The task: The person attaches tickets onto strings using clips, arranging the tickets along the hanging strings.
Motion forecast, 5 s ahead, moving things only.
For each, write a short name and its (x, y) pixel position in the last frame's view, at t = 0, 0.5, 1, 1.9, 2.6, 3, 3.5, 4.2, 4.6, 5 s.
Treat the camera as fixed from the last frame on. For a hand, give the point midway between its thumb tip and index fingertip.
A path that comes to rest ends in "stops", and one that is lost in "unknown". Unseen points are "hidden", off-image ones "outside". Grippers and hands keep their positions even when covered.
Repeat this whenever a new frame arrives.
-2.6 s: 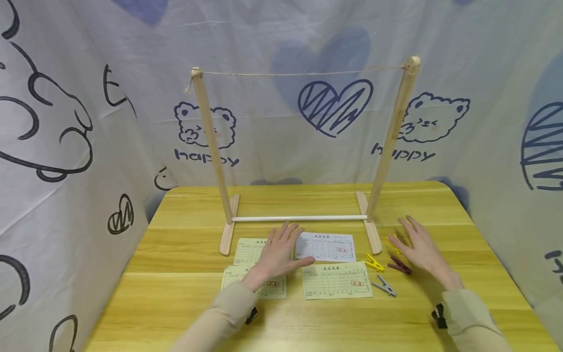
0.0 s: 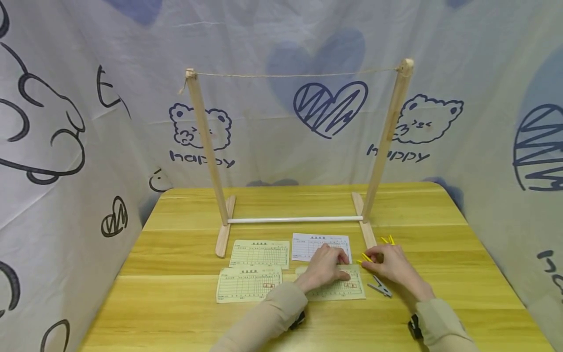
pale green paper ticket: (333, 285) (332, 286) (329, 285) (322, 277) (318, 270) (313, 265) (308, 254) (292, 232) (284, 226) (273, 218)
yellow plastic clip: (367, 259) (367, 259) (368, 259) (363, 244) (356, 234) (353, 233) (346, 223) (333, 201) (323, 192) (314, 183)
left hand: (344, 267) (343, 266) (341, 261) (329, 250) (315, 245) (306, 229) (295, 220) (277, 207) (266, 203) (254, 195)
right hand: (358, 256) (357, 258) (357, 257) (353, 240) (350, 228) (347, 223) (340, 213) (332, 194) (324, 187) (314, 183)

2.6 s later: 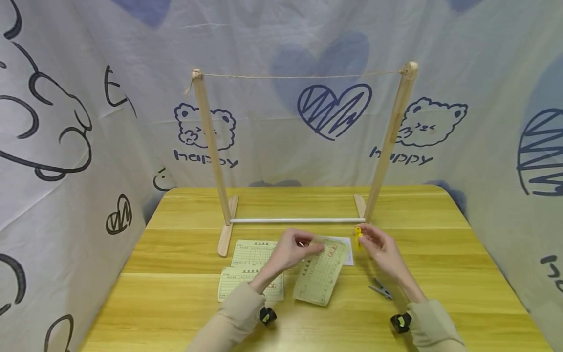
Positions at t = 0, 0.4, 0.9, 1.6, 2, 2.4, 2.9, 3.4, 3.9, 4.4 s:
pale green paper ticket: (320, 271) (315, 265) (310, 254) (294, 232) (287, 226) (276, 218) (267, 206) (260, 197) (255, 186) (249, 178)
yellow plastic clip: (358, 236) (355, 235) (348, 224) (336, 202) (326, 193) (317, 184) (309, 177) (304, 165) (298, 149) (282, 133)
left hand: (317, 246) (309, 230) (298, 221) (280, 208) (269, 203) (257, 195) (248, 183) (242, 175) (235, 163) (233, 151)
right hand: (352, 229) (349, 225) (343, 215) (335, 195) (327, 188) (317, 184) (314, 168) (308, 158) (301, 145) (285, 128)

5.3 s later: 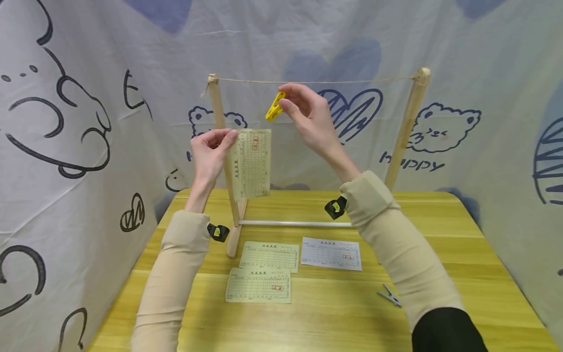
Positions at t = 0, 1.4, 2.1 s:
pale green paper ticket: (252, 163) (246, 137) (243, 130)
yellow plastic clip: (275, 106) (248, 76) (246, 70)
left hand: (237, 134) (225, 109) (223, 100)
right hand: (278, 101) (250, 73) (246, 66)

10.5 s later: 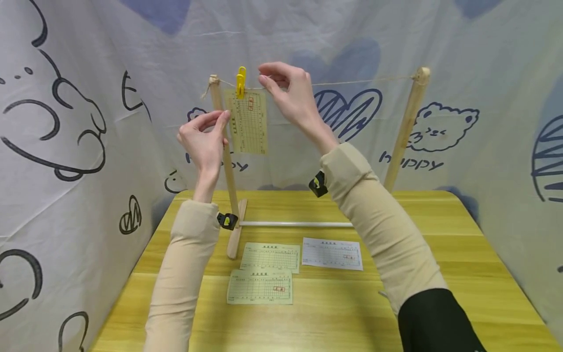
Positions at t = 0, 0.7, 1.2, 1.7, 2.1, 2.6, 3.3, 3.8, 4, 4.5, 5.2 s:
left hand: (228, 114) (234, 128) (243, 143) (253, 157) (264, 169) (279, 186) (309, 212) (326, 229) (331, 234) (339, 250) (342, 256)
right hand: (258, 80) (268, 97) (279, 115) (290, 138) (296, 154) (307, 174) (326, 196) (340, 217) (348, 224) (368, 238) (386, 248)

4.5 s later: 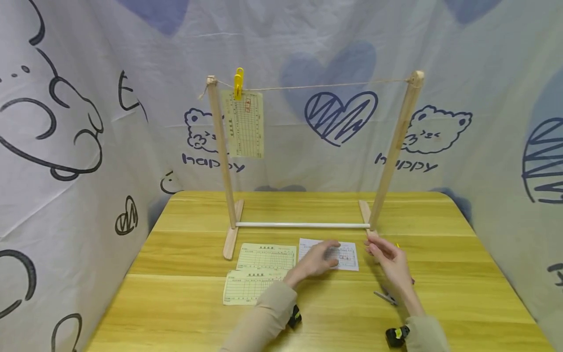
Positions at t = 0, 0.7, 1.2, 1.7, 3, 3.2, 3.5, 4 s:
white paper ticket: (329, 254) (329, 256) (329, 258) (329, 260) (327, 265) stops
maroon plastic clip: (413, 282) (413, 282) (413, 282) (413, 282) (404, 274) stops
right hand: (364, 238) (381, 249) (388, 251) (392, 257) (385, 265) stops

